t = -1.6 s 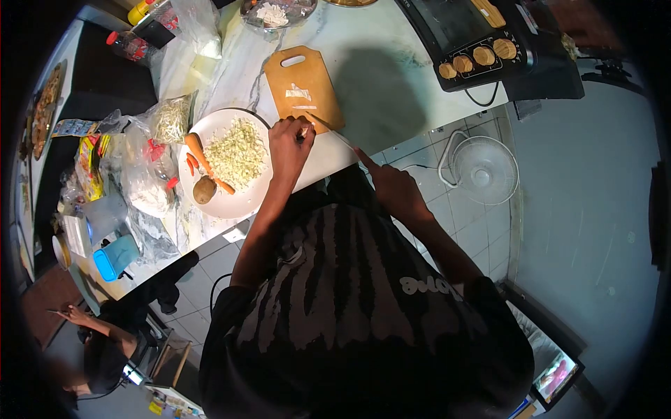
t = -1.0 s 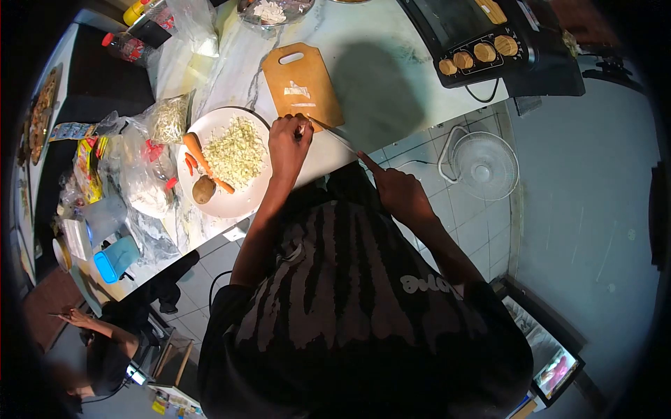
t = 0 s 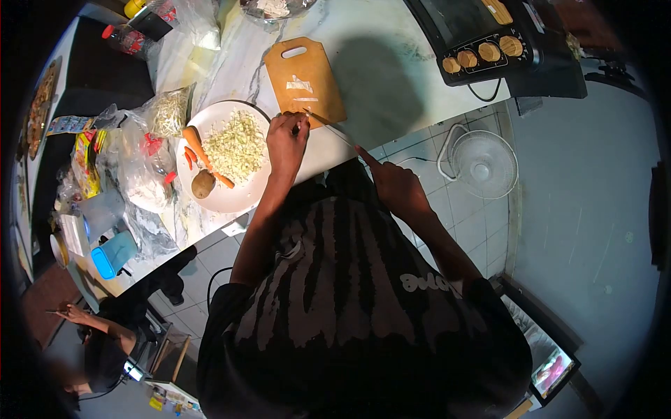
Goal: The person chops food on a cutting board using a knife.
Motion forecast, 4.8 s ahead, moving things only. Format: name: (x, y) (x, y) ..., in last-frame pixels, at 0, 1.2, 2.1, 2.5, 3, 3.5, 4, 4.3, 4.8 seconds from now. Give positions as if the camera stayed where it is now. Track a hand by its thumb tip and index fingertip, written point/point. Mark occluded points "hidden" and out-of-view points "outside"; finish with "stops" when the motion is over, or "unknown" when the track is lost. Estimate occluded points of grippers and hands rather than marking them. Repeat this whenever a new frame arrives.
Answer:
right hand: (374, 170)/(362, 141) (364, 173)/(355, 143) (365, 177)/(354, 145) (369, 180)/(355, 146) (361, 174)/(355, 143) (364, 179)/(352, 146) (360, 173)/(353, 145) stops

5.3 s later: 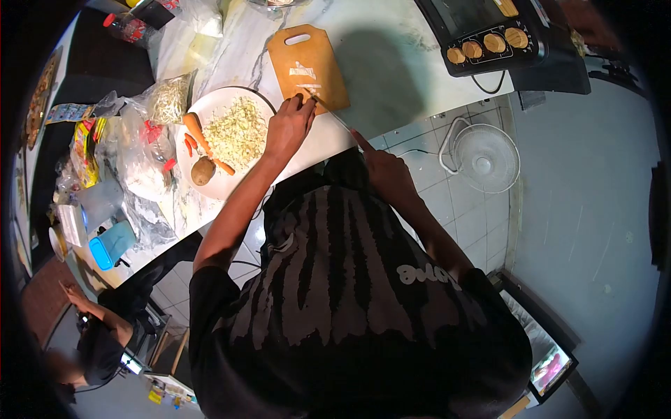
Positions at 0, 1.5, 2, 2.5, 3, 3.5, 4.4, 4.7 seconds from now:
small garlic clove: (306, 101) (302, 96) (302, 94) (302, 94) (300, 92) (300, 92) (296, 91) (304, 95)
left hand: (312, 108)/(310, 97) (310, 95)/(308, 91) (311, 94)/(305, 91) (313, 95)/(303, 87) (309, 97)/(301, 86) (306, 96)/(300, 86) (299, 96)/(292, 85) (309, 97)/(302, 87)
right hand: (364, 156)/(356, 127) (368, 154)/(360, 128) (371, 155)/(361, 128) (371, 154)/(362, 126) (376, 141)/(363, 111) (375, 142)/(363, 118) (363, 146)/(353, 121) (366, 147)/(359, 123)

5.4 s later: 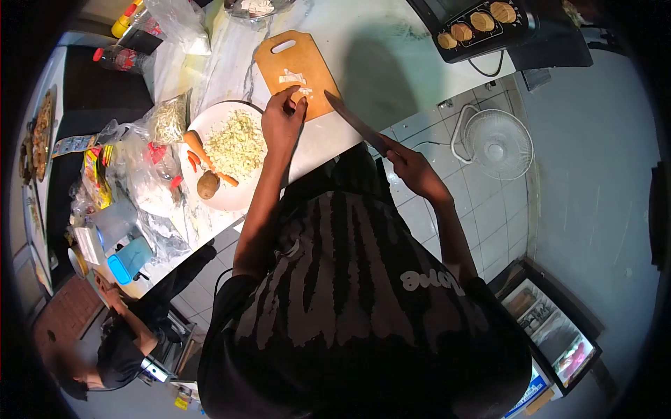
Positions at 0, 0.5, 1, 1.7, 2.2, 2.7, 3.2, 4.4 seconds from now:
kitchen knife with teal handle: (358, 124) (357, 127) (354, 127) (350, 125) (350, 124) (344, 126) (319, 134) (316, 109)
small garlic clove: (300, 95) (304, 97) (302, 101) (305, 101) (304, 100) (302, 101) (272, 112) hidden
left hand: (304, 98)/(297, 87) (309, 99)/(305, 90) (309, 100)/(305, 90) (309, 102)/(305, 93) (304, 104)/(300, 96) (305, 99)/(301, 94) (269, 112)/(265, 108) (240, 138)/(231, 133)
right hand: (389, 150)/(381, 130) (386, 151)/(378, 131) (383, 148)/(376, 132) (378, 147)/(370, 128) (377, 145)/(369, 126) (371, 145)/(363, 128) (348, 149)/(337, 131) (347, 131)/(343, 118)

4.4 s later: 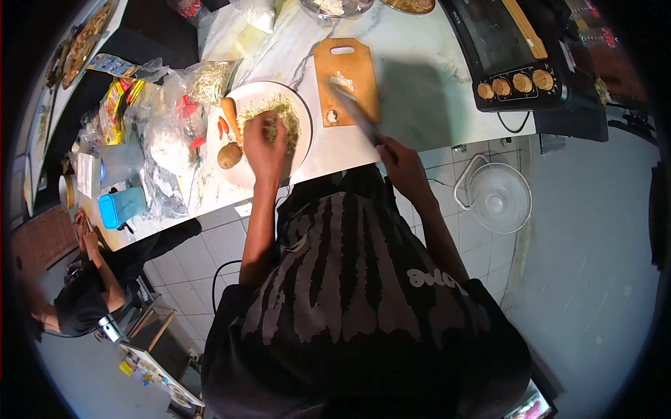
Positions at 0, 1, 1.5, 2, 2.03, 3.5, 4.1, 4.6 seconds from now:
kitchen knife with teal handle: (359, 116) (393, 97) (386, 106) (381, 110) stops
left hand: (281, 119)/(274, 113) (362, 107)/(359, 103) (360, 115)/(362, 101) (365, 116)/(363, 103) (365, 115)/(363, 103) (359, 110)/(354, 108) stops
right hand: (381, 145)/(380, 132) (418, 119)/(412, 109) (418, 134)/(403, 112) (414, 138)/(397, 117) (414, 138)/(397, 117) (410, 140)/(393, 116) stops

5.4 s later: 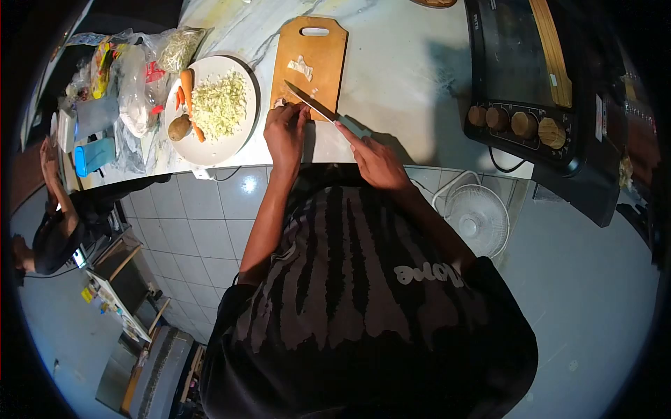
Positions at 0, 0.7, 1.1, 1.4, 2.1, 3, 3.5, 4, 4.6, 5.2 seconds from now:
kitchen knife with teal handle: (328, 113) (325, 109) (324, 114) (324, 117) (325, 110) (323, 115) (324, 116) (343, 105) (345, 94) (373, 105)
left hand: (306, 107)/(301, 103) (306, 110)/(302, 103) (303, 109)/(299, 107) (303, 110)/(298, 107) (304, 113)/(300, 107) (301, 108)/(296, 106) (303, 105)/(298, 109) (301, 102)/(298, 95) (293, 95)/(295, 81) (301, 101)/(294, 80)
right hand: (355, 148)/(341, 119) (361, 145)/(338, 114) (353, 148)/(338, 120) (354, 150)/(337, 120) (357, 143)/(338, 115) (352, 145)/(335, 117) (356, 146)/(340, 121) (375, 131)/(363, 108) (378, 118)/(367, 96) (408, 124)/(394, 103)

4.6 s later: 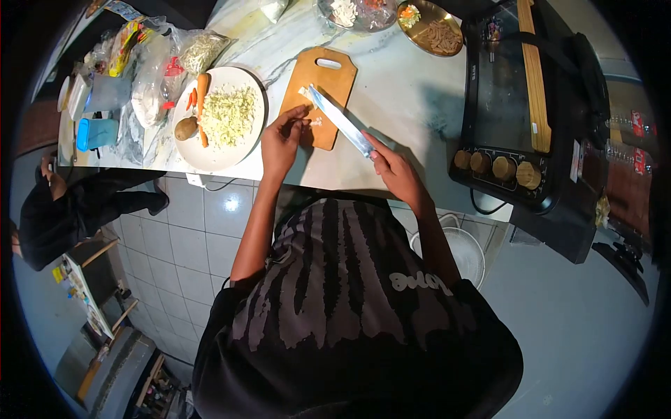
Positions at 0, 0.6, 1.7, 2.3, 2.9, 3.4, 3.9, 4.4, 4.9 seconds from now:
kitchen knife with teal handle: (347, 127) (370, 140) (336, 153) (284, 139) (267, 127) (355, 89) (372, 105) (368, 99) (368, 95)
pile of white garlic slices: (306, 93) (306, 93) (306, 93) (306, 93) (306, 93) (306, 93) (313, 90) (316, 119) (313, 115)
left hand: (300, 119)/(303, 106) (306, 127)/(303, 106) (297, 127)/(299, 115) (234, 128)/(229, 122) (205, 139)/(198, 120) (297, 114)/(306, 102) (310, 93)/(313, 87) (316, 122)/(327, 104) (319, 125)/(323, 113)
right hand: (373, 152)/(366, 131) (400, 161)/(389, 140) (361, 174)/(353, 154) (314, 150)/(298, 132) (303, 149)/(286, 124) (340, 119)/(342, 123) (347, 125)/(352, 131) (347, 119)/(352, 131) (347, 119)/(352, 133)

